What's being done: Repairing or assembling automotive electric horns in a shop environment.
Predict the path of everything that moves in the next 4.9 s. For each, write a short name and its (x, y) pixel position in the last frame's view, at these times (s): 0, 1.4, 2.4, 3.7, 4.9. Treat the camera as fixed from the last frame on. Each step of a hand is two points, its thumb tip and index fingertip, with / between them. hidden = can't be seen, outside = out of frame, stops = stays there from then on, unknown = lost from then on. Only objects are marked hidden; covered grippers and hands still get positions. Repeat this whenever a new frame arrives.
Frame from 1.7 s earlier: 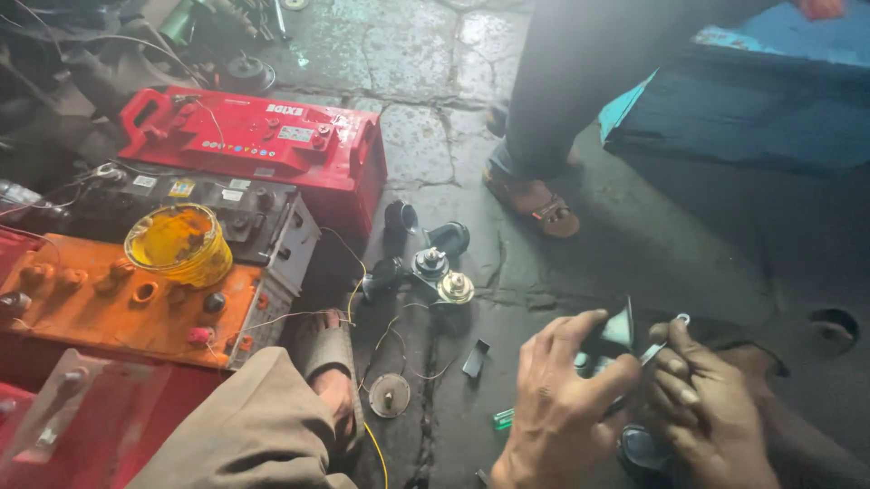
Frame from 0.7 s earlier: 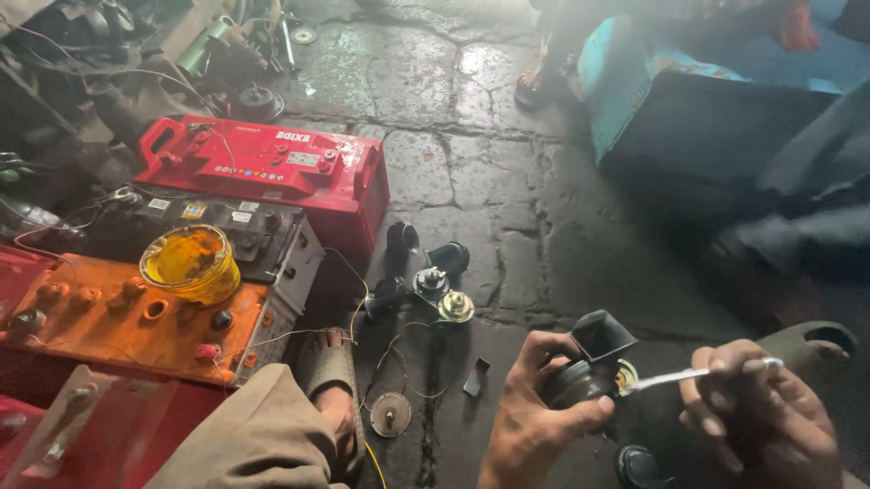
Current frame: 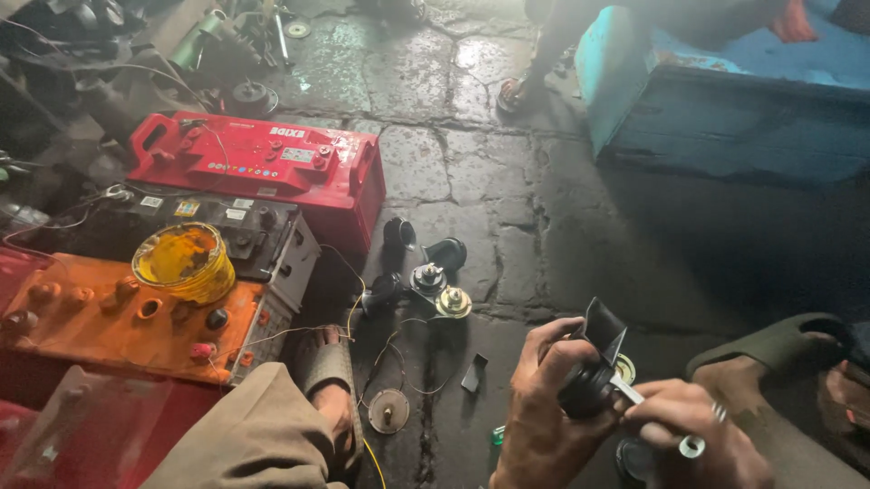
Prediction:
black snail horn with metal back: (590, 367) (613, 380) (557, 407) (506, 391) (502, 389)
small silver combination wrench: (654, 412) (703, 418) (579, 398) (529, 390) (518, 384)
left hand: (633, 400)/(599, 352) (647, 419)/(618, 367) (571, 427)/(556, 399) (515, 398)/(501, 379) (517, 394)/(497, 375)
right hand: (675, 406)/(652, 396) (676, 420)/(690, 405) (597, 378)/(584, 388) (541, 370)/(532, 380) (520, 374)/(521, 380)

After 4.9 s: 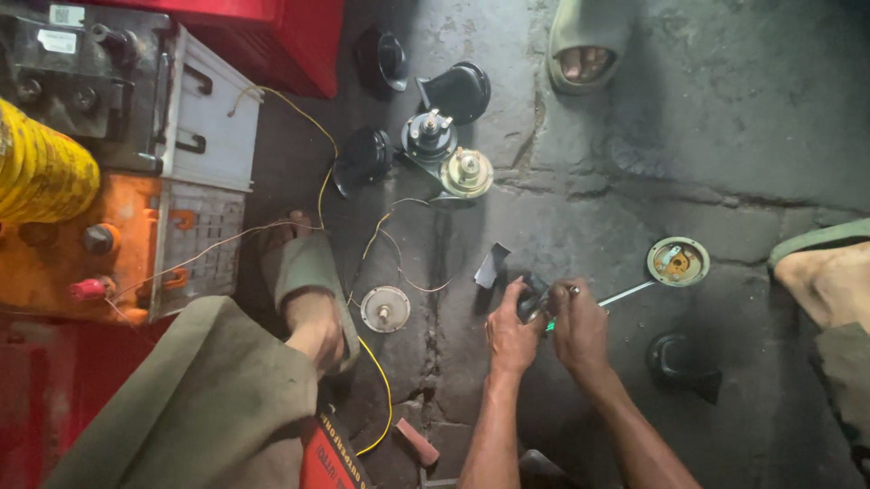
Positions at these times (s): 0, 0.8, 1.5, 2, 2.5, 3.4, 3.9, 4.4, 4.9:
black snail horn with metal back: (530, 300) (530, 299) (532, 302) (533, 301) (532, 309) (573, 355) (597, 378) (609, 342) (638, 362)
small silver combination wrench: (555, 296) (549, 299) (558, 294) (555, 292) (564, 297) (643, 366) (670, 359) (663, 377) (710, 352)
left hand: (551, 310)/(525, 280) (545, 310)/(526, 283) (545, 311)/(528, 285) (547, 315)/(527, 286) (550, 315)/(526, 294) (551, 339)/(563, 288) (588, 370)/(602, 309) (584, 335)/(586, 274) (621, 350)/(631, 281)
right hand: (560, 286)/(559, 289) (546, 296)/(550, 294) (580, 277)/(565, 287) (583, 274)/(570, 282) (599, 283)/(584, 288) (672, 379)/(651, 357) (712, 366)/(695, 351) (671, 403)/(638, 378) (719, 360)/(711, 335)

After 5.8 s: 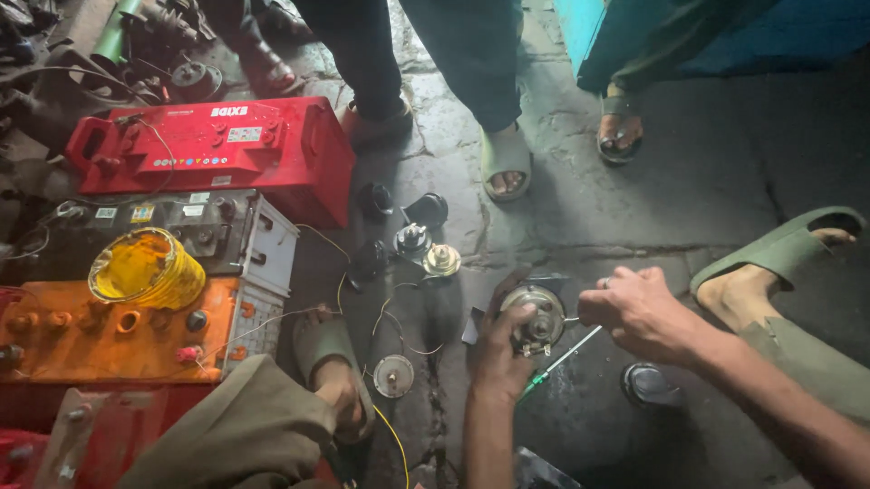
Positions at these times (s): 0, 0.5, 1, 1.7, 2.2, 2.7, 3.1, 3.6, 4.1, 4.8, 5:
black snail horn with metal back: (531, 316) (527, 315) (538, 318) (542, 322) (534, 317) (556, 323) (548, 325) (554, 328) (554, 328) (559, 329) (560, 332)
small silver combination wrench: (576, 319) (570, 321) (576, 315) (575, 320) (575, 323) (582, 330) (588, 336) (595, 336) (595, 340) (601, 345) (601, 351)
left hand: (524, 310)/(522, 272) (523, 310)/(522, 270) (537, 315)/(537, 273) (543, 333)/(540, 300) (527, 306)/(525, 283) (568, 343)/(565, 310) (554, 318)/(554, 282) (552, 315)/(555, 281) (549, 313)/(554, 282) (559, 316)/(562, 283) (563, 320)/(565, 285)
right hand: (604, 318)/(584, 320) (580, 333)/(571, 332) (596, 307)/(593, 315) (608, 327)/(593, 315) (583, 343)/(570, 335) (615, 322)/(610, 322) (614, 345)/(600, 334) (621, 345)/(600, 334) (597, 352)/(592, 357) (603, 355)/(604, 369) (627, 359)/(606, 352)

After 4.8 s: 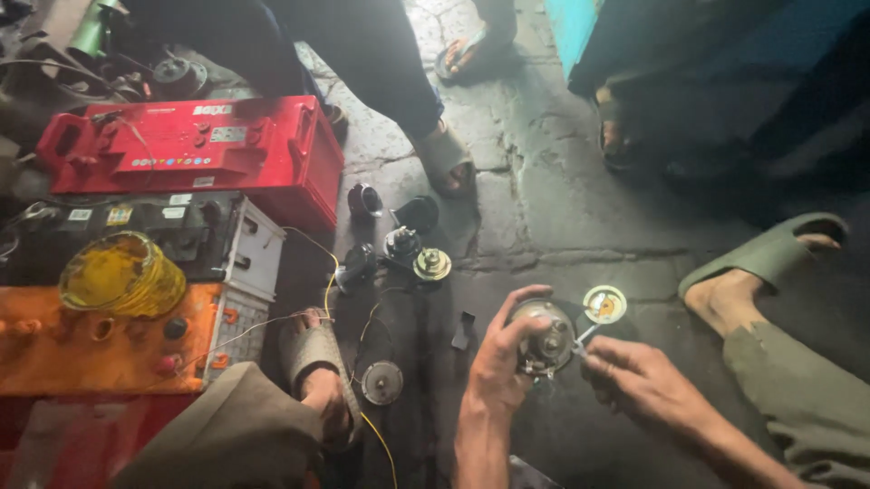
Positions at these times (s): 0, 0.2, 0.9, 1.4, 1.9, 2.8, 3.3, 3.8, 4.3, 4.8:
black snail horn with metal back: (542, 337) (544, 340) (538, 337) (544, 345) (538, 340) (516, 327) stops
small silver combination wrench: (585, 355) (585, 360) (584, 355) (579, 347) (579, 358) (550, 373) (556, 359) (550, 379) (568, 359) (546, 402)
left hand: (543, 324)/(547, 291) (546, 328)/(550, 294) (542, 321)/(546, 291) (551, 332)/(555, 300) (546, 328)/(548, 297) (512, 317)/(516, 301) (497, 311)/(492, 289) (499, 308)/(497, 288) stops
right hand: (587, 364)/(588, 379) (610, 369)/(590, 362) (589, 365)/(587, 381) (609, 366)/(588, 356) (580, 362)/(573, 371) (569, 370)/(566, 382) (564, 362)/(567, 373) (548, 376)/(544, 394) (572, 360)/(576, 381) (539, 369)/(528, 376)

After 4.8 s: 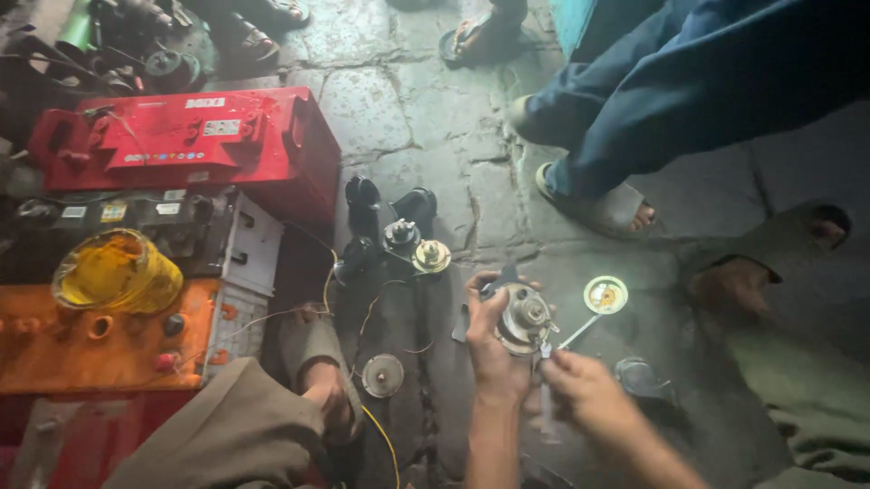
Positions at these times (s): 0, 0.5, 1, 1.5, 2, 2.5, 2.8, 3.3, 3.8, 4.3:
black snail horn with metal back: (522, 316) (522, 318) (517, 319) (520, 319) (545, 323) (559, 332) (556, 331) (565, 330) (561, 329) (493, 329)
small silver combination wrench: (548, 388) (567, 348) (582, 374) (571, 389) (609, 300) (580, 287) (568, 291) (597, 303) (543, 301) (509, 299)
left hand: (503, 293)/(497, 274) (501, 293)/(496, 274) (491, 296)/(483, 278) (489, 293)/(488, 276) (513, 294)/(546, 291) (563, 310)/(546, 290) (569, 324)/(554, 304) (580, 337)/(567, 302) (575, 335)/(575, 308) (506, 326)/(499, 318)
right hand: (540, 357)/(530, 364) (570, 349)/(570, 367) (564, 347)/(566, 375) (554, 364)/(548, 379) (591, 314)/(583, 299) (583, 290)/(582, 284) (575, 306)/(569, 288) (614, 320)/(585, 308) (605, 321)/(581, 302) (523, 361)/(539, 372)

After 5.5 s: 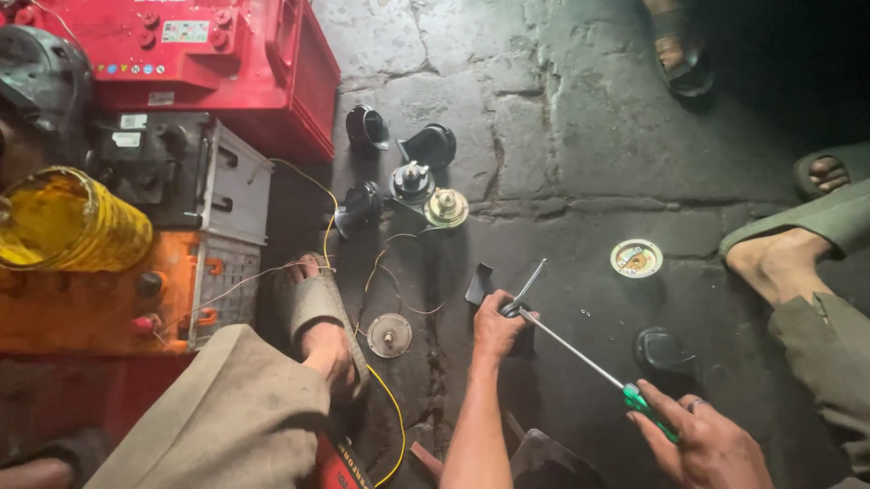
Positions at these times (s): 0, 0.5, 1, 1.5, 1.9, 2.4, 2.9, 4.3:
right hand: (637, 420)/(642, 380) (638, 418)/(643, 382) (648, 398)/(652, 394) (651, 382)/(672, 399) (650, 389)/(681, 397) (660, 375)/(674, 396) (659, 377)/(684, 407) (656, 431)/(642, 384)

